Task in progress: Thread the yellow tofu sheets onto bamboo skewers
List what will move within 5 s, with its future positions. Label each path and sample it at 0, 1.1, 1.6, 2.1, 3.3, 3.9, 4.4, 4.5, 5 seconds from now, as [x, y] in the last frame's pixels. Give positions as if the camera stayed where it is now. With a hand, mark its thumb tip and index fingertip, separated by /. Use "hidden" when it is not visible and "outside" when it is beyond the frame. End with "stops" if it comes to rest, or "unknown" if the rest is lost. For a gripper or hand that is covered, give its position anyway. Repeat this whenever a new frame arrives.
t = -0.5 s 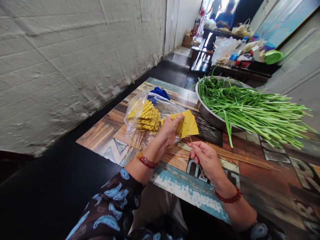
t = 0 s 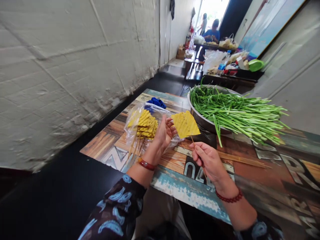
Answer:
yellow tofu sheet on a bamboo skewer: [185, 125] [151, 124] [138, 121] [137, 118] stops
clear plastic bag: [150, 125] [157, 132] [151, 132] [151, 129] [151, 131] [146, 125] [149, 125] [149, 126] [151, 130]
left hand: [165, 115]/[172, 119] [126, 115]/[127, 119] [121, 109]/[126, 105] [123, 110]/[127, 102] [161, 144]/[165, 143] [165, 130]/[165, 123] [169, 129]/[166, 122] unknown
right hand: [193, 145]/[190, 147] [149, 142]/[151, 143] [123, 133]/[129, 138] [122, 130]/[125, 136] [175, 143]/[172, 140] [178, 146]/[176, 147] [182, 142]/[177, 143] [183, 141]/[178, 142] [190, 135]/[184, 132]

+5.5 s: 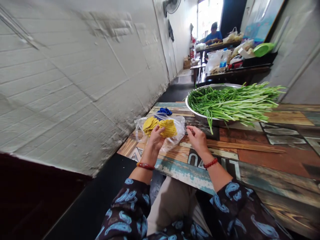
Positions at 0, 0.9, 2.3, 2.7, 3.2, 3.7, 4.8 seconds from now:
scored yellow tofu sheet: [167, 128] [185, 128] [179, 124] [180, 125] stops
left hand: [167, 128]/[164, 125] [182, 123]/[184, 119] [175, 121]/[178, 119] [178, 123]/[180, 120] [179, 124]/[181, 121] [178, 123]/[179, 121] [181, 124]/[182, 122]
right hand: [188, 130]/[186, 128] [188, 126]/[189, 124] [187, 132]/[189, 131] [202, 145]/[203, 141] [212, 149]/[213, 148] [209, 147]/[212, 151] [204, 142]/[202, 143]

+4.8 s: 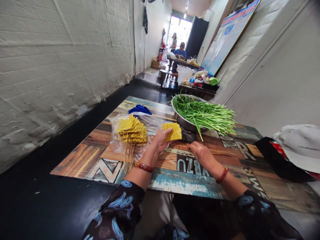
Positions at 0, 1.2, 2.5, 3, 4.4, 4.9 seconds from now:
scored yellow tofu sheet: [171, 131] [176, 129] [166, 125] [166, 125] stops
left hand: [173, 129]/[173, 127] [183, 134]/[179, 130] [174, 128]/[169, 123] [173, 128]/[168, 123] [160, 122]/[165, 121] [159, 121]/[164, 121]
right hand: [191, 148]/[187, 149] [185, 137]/[182, 130] [190, 139]/[187, 132] [196, 142]/[194, 143] [193, 144]/[193, 147] [195, 145]/[190, 142]

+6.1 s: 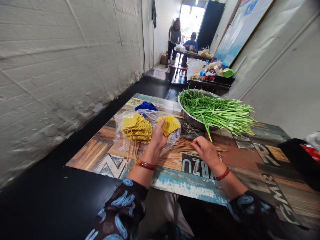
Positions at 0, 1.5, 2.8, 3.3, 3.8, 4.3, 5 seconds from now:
scored yellow tofu sheet: [169, 125] [174, 126] [174, 127] [174, 128] [174, 128] [176, 129] [178, 127]
bamboo skewer: hidden [192, 131] [187, 146] stops
left hand: [164, 119]/[169, 117] [170, 123]/[174, 120] [171, 125]/[174, 122] [171, 126]/[174, 122] [173, 126]/[175, 123] [173, 126]/[177, 123] [183, 132]/[181, 125]
right hand: [193, 143]/[194, 146] [194, 139]/[190, 137] [187, 150]/[181, 143] [186, 149]/[179, 143] stops

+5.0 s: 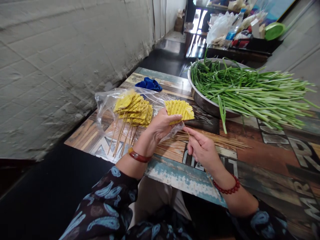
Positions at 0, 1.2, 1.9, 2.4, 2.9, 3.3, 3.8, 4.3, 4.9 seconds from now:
scored yellow tofu sheet: [179, 111] [185, 112] [185, 112] [186, 114] stops
bamboo skewer: [190, 139] [195, 142] [197, 145] stops
left hand: [185, 117]/[185, 108] [192, 122]/[190, 109] [191, 118]/[190, 109] [193, 121]/[192, 111] [194, 122]/[193, 112] [192, 118]/[192, 111] [195, 123]/[194, 115] [191, 116]/[190, 111] [192, 116]/[191, 111]
right hand: [188, 137]/[182, 129] [190, 134]/[184, 128] [190, 134]/[184, 128] [191, 134]/[185, 128] [191, 133]/[186, 129] [191, 133]/[186, 129] [191, 132]/[188, 132] stops

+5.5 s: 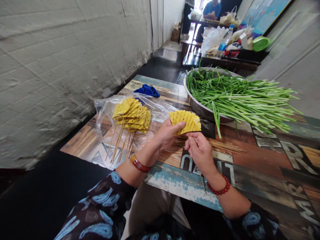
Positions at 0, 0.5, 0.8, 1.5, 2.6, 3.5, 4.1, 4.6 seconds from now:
scored yellow tofu sheet: [185, 122] [182, 121] [181, 120] [182, 120] [182, 123] [181, 122] [177, 119] [178, 119]
bamboo skewer: [194, 151] [191, 149] [191, 149] [191, 148] [190, 149] [189, 148] [187, 145] [187, 145]
left hand: [190, 124]/[189, 119] [186, 120]/[185, 116] [186, 120]/[184, 116] [187, 120]/[185, 116] [186, 120]/[185, 117] [184, 117]/[183, 117] [179, 113]/[179, 113] [180, 113]/[180, 114]

